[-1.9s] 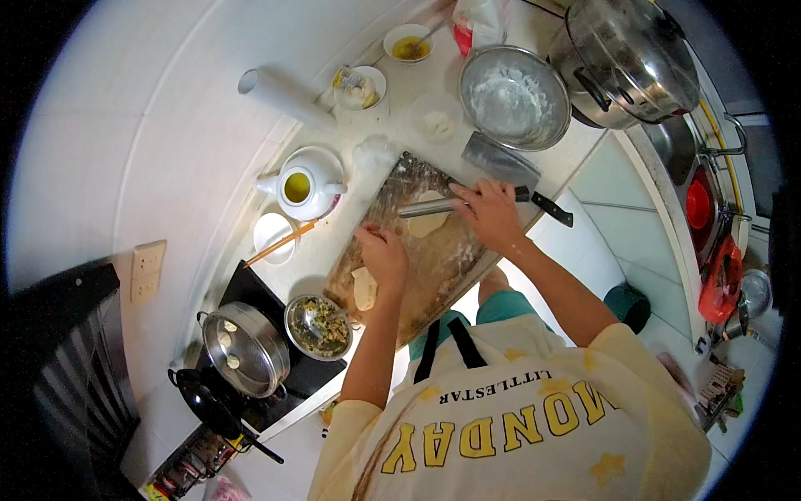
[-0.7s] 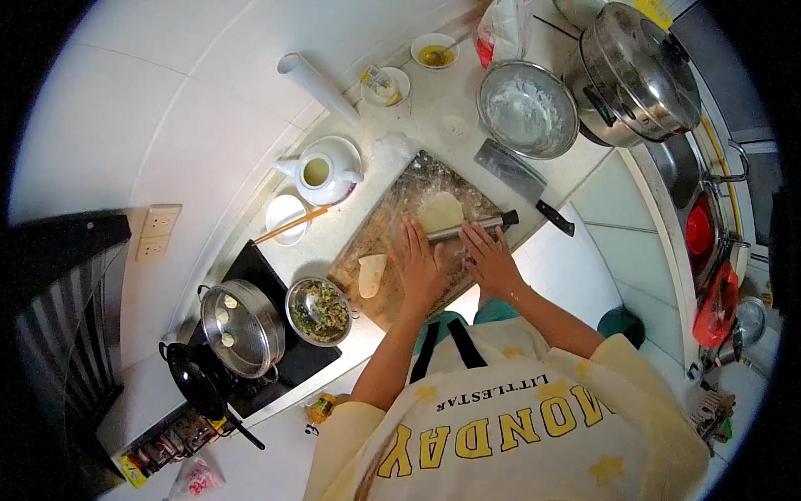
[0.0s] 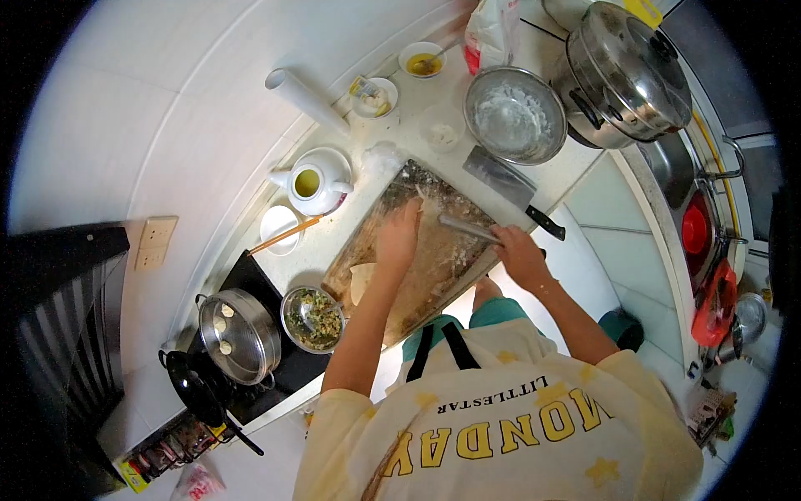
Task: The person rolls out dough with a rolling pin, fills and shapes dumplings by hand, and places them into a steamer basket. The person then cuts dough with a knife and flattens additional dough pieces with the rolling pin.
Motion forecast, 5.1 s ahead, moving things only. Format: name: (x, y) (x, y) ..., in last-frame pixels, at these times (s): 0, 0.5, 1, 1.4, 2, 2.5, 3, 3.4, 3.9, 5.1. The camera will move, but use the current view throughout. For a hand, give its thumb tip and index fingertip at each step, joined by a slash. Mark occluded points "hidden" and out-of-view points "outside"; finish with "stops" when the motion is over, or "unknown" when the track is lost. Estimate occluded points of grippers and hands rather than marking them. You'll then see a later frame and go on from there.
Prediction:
steel rolling pin with black end: (491, 234) (457, 213) (449, 221) (458, 242) (483, 240) (409, 206) stops
dough dumpling wrapper: (416, 215) (427, 230) (430, 223) (430, 223) (440, 234) (366, 289) (346, 372) (336, 422) (326, 400) (338, 389)
left hand: (418, 221)/(415, 207) (415, 253)/(411, 239) (428, 228)/(404, 204) (439, 252)/(416, 228) (432, 235)/(421, 227) (362, 299)/(360, 289) (338, 371)/(338, 371) (297, 390)/(304, 378) (325, 392)/(320, 385) (328, 390)/(329, 376)
right hand: (494, 250)/(494, 229) (466, 225)/(451, 206) (451, 230)/(441, 197) (472, 253)/(462, 231) (491, 237)/(477, 233) (367, 264)/(370, 272) (312, 341)/(319, 335) (314, 424)/(314, 413) (333, 310)/(331, 291) (333, 325)/(335, 323)

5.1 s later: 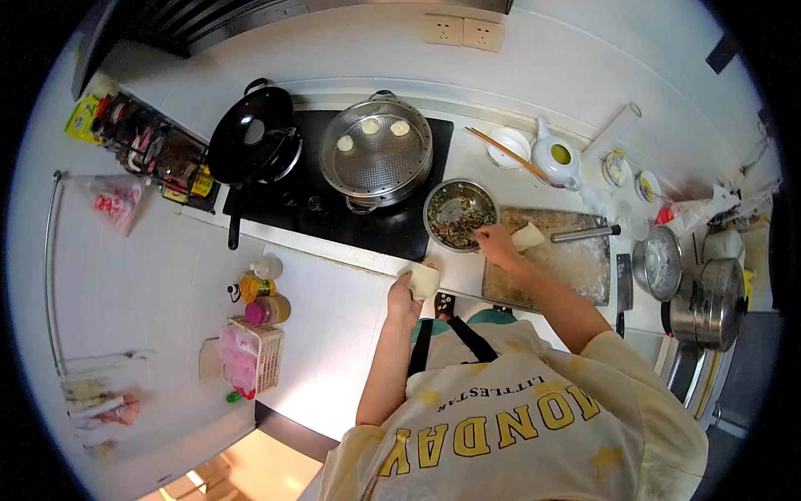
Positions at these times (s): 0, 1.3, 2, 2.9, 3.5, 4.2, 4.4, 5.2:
dough dumpling wrapper: (419, 281) (471, 226) (444, 243) (561, 279) (560, 276) stops
metal spoon: (468, 230) (502, 222) (488, 222) (477, 225) stops
left hand: (406, 272)/(419, 264) (447, 218)/(468, 206) (423, 235)/(440, 221) (560, 265)/(559, 263) (566, 264)/(562, 260) stops
right hand: (477, 237)/(476, 238) (543, 245)/(535, 231) (503, 219)/(501, 220) (576, 269)/(574, 270) (570, 268)/(570, 265) (572, 264)/(570, 263) stops

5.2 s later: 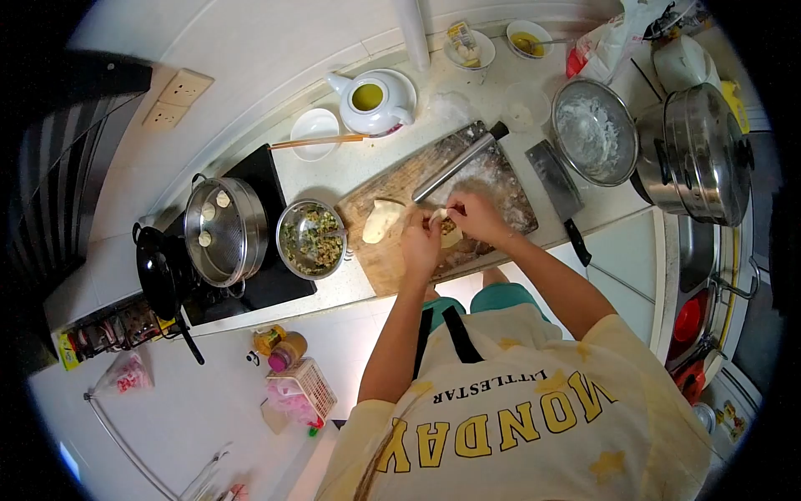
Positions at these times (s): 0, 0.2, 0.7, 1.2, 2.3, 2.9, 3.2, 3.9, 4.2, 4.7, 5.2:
left hand: (438, 217)/(430, 217) (438, 216)/(431, 217) (441, 217)/(435, 216) (439, 214)/(434, 212) (432, 214)/(426, 215) (433, 212)/(428, 211) (434, 213)/(433, 208) (428, 209)/(425, 207) (434, 212)/(431, 208) (434, 205)/(431, 201) (429, 215)/(425, 215)

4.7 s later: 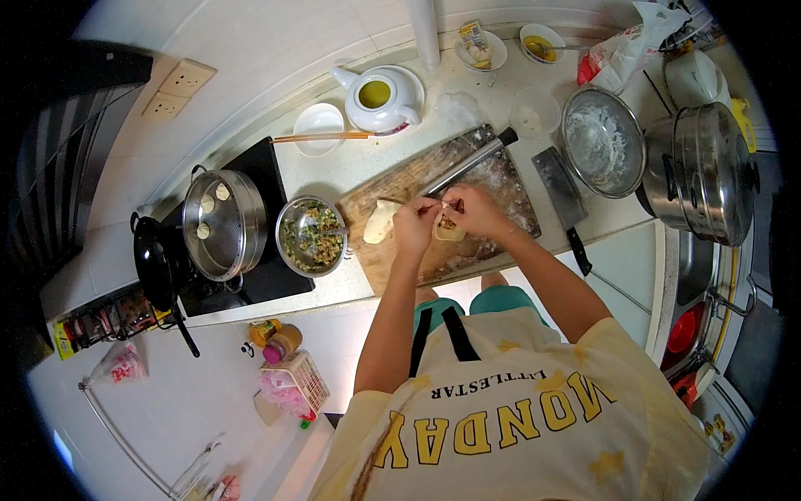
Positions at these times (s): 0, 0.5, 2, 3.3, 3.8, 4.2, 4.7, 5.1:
left hand: (438, 208)/(435, 203) (432, 218)/(428, 217) (438, 212)/(434, 207) (433, 210)/(431, 209) (433, 222)/(429, 217) (430, 213)/(427, 207) (431, 211)/(429, 205) (426, 225)/(425, 217)

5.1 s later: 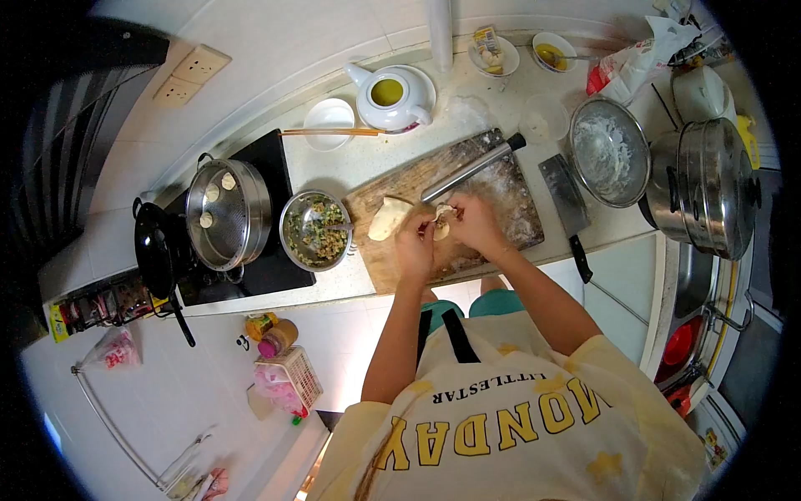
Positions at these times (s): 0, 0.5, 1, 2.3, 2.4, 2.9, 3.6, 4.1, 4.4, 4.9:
dough dumpling wrapper: (442, 222) (440, 225) (436, 225) (431, 220) stops
left hand: (432, 225)/(431, 216) (433, 218)/(432, 215) (429, 213)/(426, 211) (425, 219)/(421, 213) (425, 219)/(421, 213) (420, 226)/(416, 222) (420, 226)/(417, 223) (421, 221)/(416, 221) (426, 235)/(418, 233) (428, 234)/(419, 228)
right hand: (448, 215)/(450, 210) (445, 221)/(442, 213) (441, 217)/(442, 212) (436, 221)/(437, 213) (435, 222)/(436, 214) (433, 222)/(441, 216) (433, 219)/(431, 214) (431, 224)/(432, 214) (429, 219)/(434, 215) (426, 216)/(434, 214)

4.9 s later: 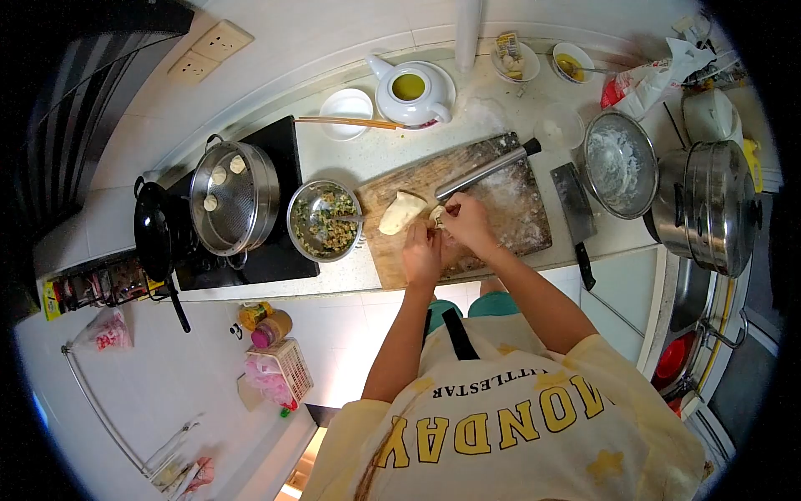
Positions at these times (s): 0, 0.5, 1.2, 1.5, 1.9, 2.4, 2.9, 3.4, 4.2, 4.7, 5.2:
dough dumpling wrapper: (438, 218) (436, 222) (439, 224) (437, 223) (451, 228) (449, 278) (414, 295) (397, 326) (363, 340) (254, 313) (184, 294)
left hand: (440, 232)/(431, 225) (431, 233)/(430, 227) (429, 227)/(428, 219) (434, 229)/(426, 215) (461, 238)/(454, 220) (452, 302)/(449, 269) (396, 316)/(391, 297) (394, 342)/(376, 328) (373, 364)/(344, 340) (265, 329)/(230, 308) (194, 309)/(165, 285)
right hand: (439, 213)/(447, 211) (441, 219)/(441, 213) (446, 228)/(439, 216) (452, 231)/(441, 217) (467, 207)/(459, 219) (456, 234)/(433, 254) (429, 235)/(389, 273) (401, 297)/(372, 298) (345, 270)/(323, 314) (243, 261)/(237, 290) (173, 250)/(173, 276)

